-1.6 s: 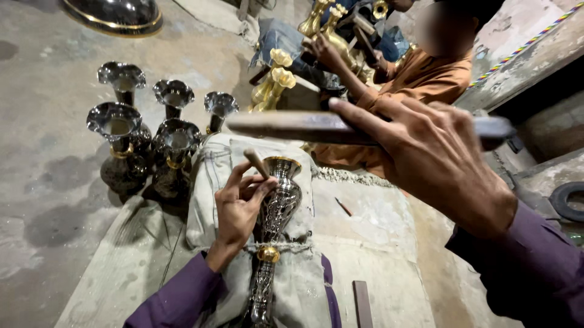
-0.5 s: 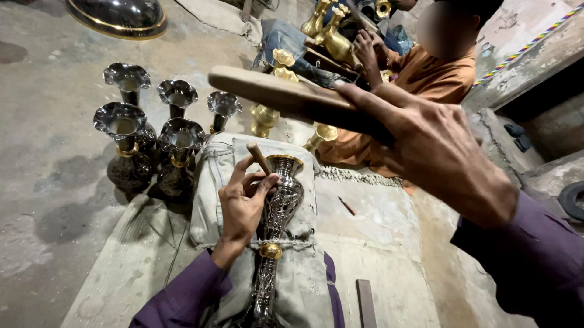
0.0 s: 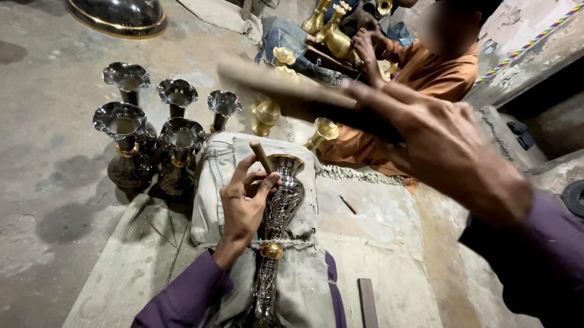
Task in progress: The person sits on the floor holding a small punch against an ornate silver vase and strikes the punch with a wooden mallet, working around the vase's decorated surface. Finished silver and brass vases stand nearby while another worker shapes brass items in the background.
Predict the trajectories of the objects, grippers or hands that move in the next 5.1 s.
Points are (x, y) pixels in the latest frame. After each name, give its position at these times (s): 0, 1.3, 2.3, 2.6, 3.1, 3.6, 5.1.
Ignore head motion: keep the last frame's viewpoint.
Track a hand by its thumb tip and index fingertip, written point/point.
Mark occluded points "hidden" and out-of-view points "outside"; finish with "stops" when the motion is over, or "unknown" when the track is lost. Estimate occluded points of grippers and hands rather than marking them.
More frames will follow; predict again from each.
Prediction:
flat wooden mallet stick: (338, 108) (380, 164) (379, 142) (375, 142) (379, 139) (378, 130) (332, 121)
small engraving punch: (262, 159) (270, 168) (261, 170) (261, 171) (261, 167) stops
left hand: (274, 176)/(264, 152) (278, 184)/(274, 163) (275, 186)/(267, 166) (276, 185)/(266, 166) (275, 184)/(264, 160) stops
right hand: (375, 129)/(346, 99) (389, 175)/(361, 139) (384, 144)/(353, 114) (380, 146)/(348, 117) (381, 149)/(358, 110) (389, 152)/(369, 104) (373, 150)/(344, 111)

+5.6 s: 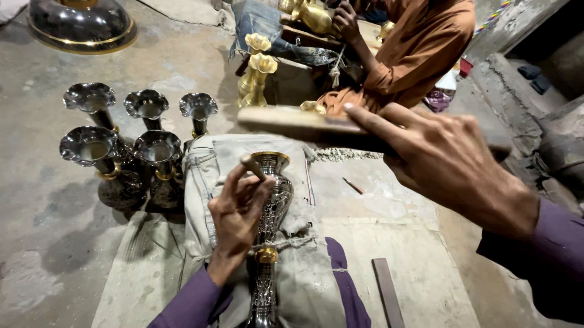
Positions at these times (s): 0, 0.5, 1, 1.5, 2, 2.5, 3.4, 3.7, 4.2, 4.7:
flat wooden mallet stick: (365, 133) (345, 125) (375, 146) (345, 149) (342, 141) (347, 141) (326, 128) (331, 136) (346, 141) (353, 212)
small engraving punch: (255, 168) (254, 174) (249, 174) (249, 175) (250, 171) (251, 169) (252, 167) (252, 169) (257, 153) (303, 178)
left hand: (266, 184)/(254, 160) (268, 188)/(258, 167) (267, 186)/(255, 167) (266, 186)/(254, 166) (267, 185)/(253, 163) (267, 184)/(254, 162) (266, 185)/(252, 160) (266, 184)/(253, 161) (269, 175)/(261, 147) (286, 190)/(311, 174)
right hand: (390, 141)/(354, 109) (390, 157)/(374, 113) (389, 145)/(348, 120) (383, 156)/(350, 123) (388, 154)/(361, 120) (383, 151)/(351, 117) (369, 151)/(342, 104) (363, 152)/(336, 116) (364, 187)/(360, 157) (315, 253)/(324, 232)

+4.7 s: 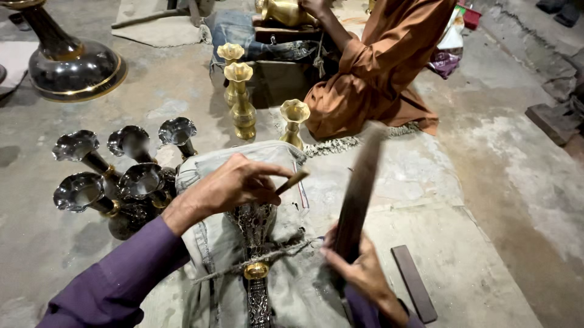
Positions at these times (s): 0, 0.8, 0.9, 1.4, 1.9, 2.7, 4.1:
flat wooden mallet stick: (357, 205) (371, 207) (359, 205) (382, 212) (375, 221) (353, 225) (328, 228)
small engraving punch: (291, 182) (298, 185) (299, 185) (299, 187) (299, 189) (299, 191) (296, 184)
right hand: (324, 254)/(331, 230) (368, 238)/(375, 199) (373, 238)/(380, 199) (369, 242)/(376, 204) (364, 255)/(375, 213) (362, 263)/(372, 223) (350, 263)/(343, 216)

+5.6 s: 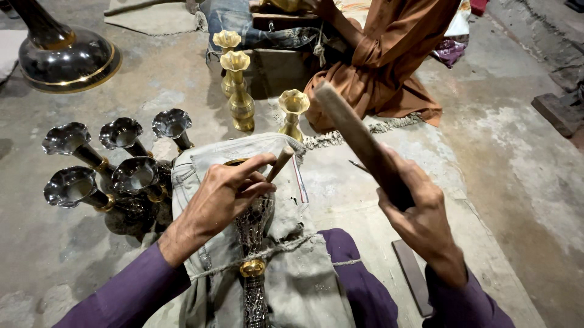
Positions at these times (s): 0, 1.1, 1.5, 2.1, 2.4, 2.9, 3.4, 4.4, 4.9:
flat wooden mallet stick: (367, 151) (354, 167) (379, 176) (370, 220) (274, 275) (325, 251) (389, 222) (335, 167) (337, 174)
small engraving punch: (279, 164) (282, 165) (285, 165) (243, 191) (236, 218) (225, 256) (243, 196) (280, 197) (289, 199)
left hand: (267, 191)/(277, 159) (271, 191)/(278, 162) (271, 191)/(282, 159) (245, 215)/(245, 183) (232, 268)/(218, 246) (245, 270)/(228, 248) (248, 224)/(243, 192) (270, 219)/(283, 187) (276, 218)/(290, 191)
right hand: (379, 196)/(378, 152) (372, 187)/(370, 148) (369, 197)/(363, 149) (313, 274)/(325, 258) (307, 317)/(305, 291) (280, 327)/(272, 318) (325, 274)/(335, 262) (357, 191)/(351, 154) (364, 196)/(365, 168)

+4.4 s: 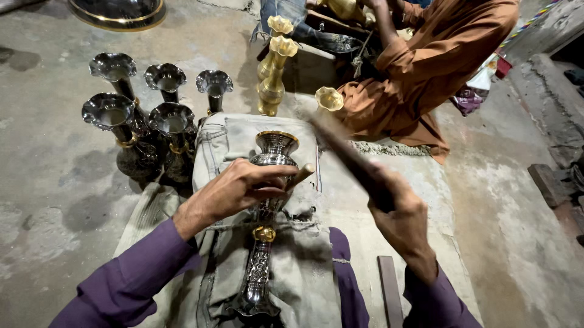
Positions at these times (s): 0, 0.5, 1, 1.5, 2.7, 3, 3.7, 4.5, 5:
flat wooden mallet stick: (354, 166) (353, 173) (347, 182) (348, 177) (374, 139) (376, 129) (339, 138) (354, 140) (344, 207)
small engraving punch: (299, 178) (306, 182) (302, 178) (289, 170) (290, 169) (289, 170) (284, 173) (277, 172) (283, 177)
left hand: (284, 195)/(305, 168) (288, 196)/(309, 175) (285, 196)/(304, 172) (278, 191)/(286, 158) (279, 189)/(288, 160) (280, 189)/(290, 164) (274, 192)/(282, 164) (267, 193)/(275, 165) (272, 196)/(286, 170)
right hand: (368, 193)/(374, 157) (371, 200)/(382, 173) (368, 217)/(370, 187) (372, 193)/(360, 163) (378, 183)/(381, 151) (378, 189)/(372, 151) (362, 182)/(362, 151) (359, 187)/(346, 150) (286, 247)/(298, 241)

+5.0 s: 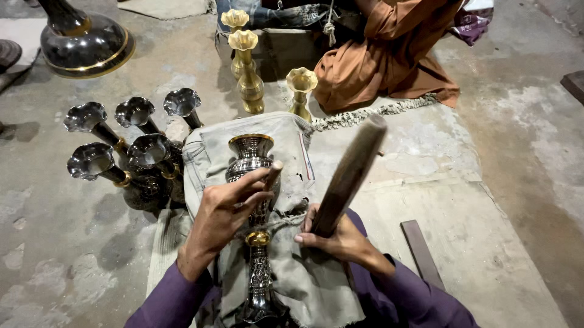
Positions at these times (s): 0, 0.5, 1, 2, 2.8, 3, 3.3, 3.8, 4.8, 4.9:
flat wooden mallet stick: (345, 187) (313, 152) (344, 164) (323, 101) (314, 124) (316, 146) (312, 134) (312, 136) (295, 131) (296, 98)
small engraving punch: (272, 175) (279, 175) (288, 179) (250, 175) (253, 172) (253, 171) (256, 172) stops
left hand: (267, 197)/(272, 168) (270, 195)/(275, 165) (274, 197)/(285, 174) (254, 193)/(249, 167) (257, 190)/(251, 165) stops
right hand: (297, 240)/(308, 231) (349, 178)/(355, 160) (344, 191)/(350, 182) (353, 152)/(353, 114) (362, 151)/(357, 121) (364, 150)/(353, 134) (369, 148)/(360, 130) (371, 149)/(356, 132) (358, 151)/(336, 128) (338, 162)/(324, 137)

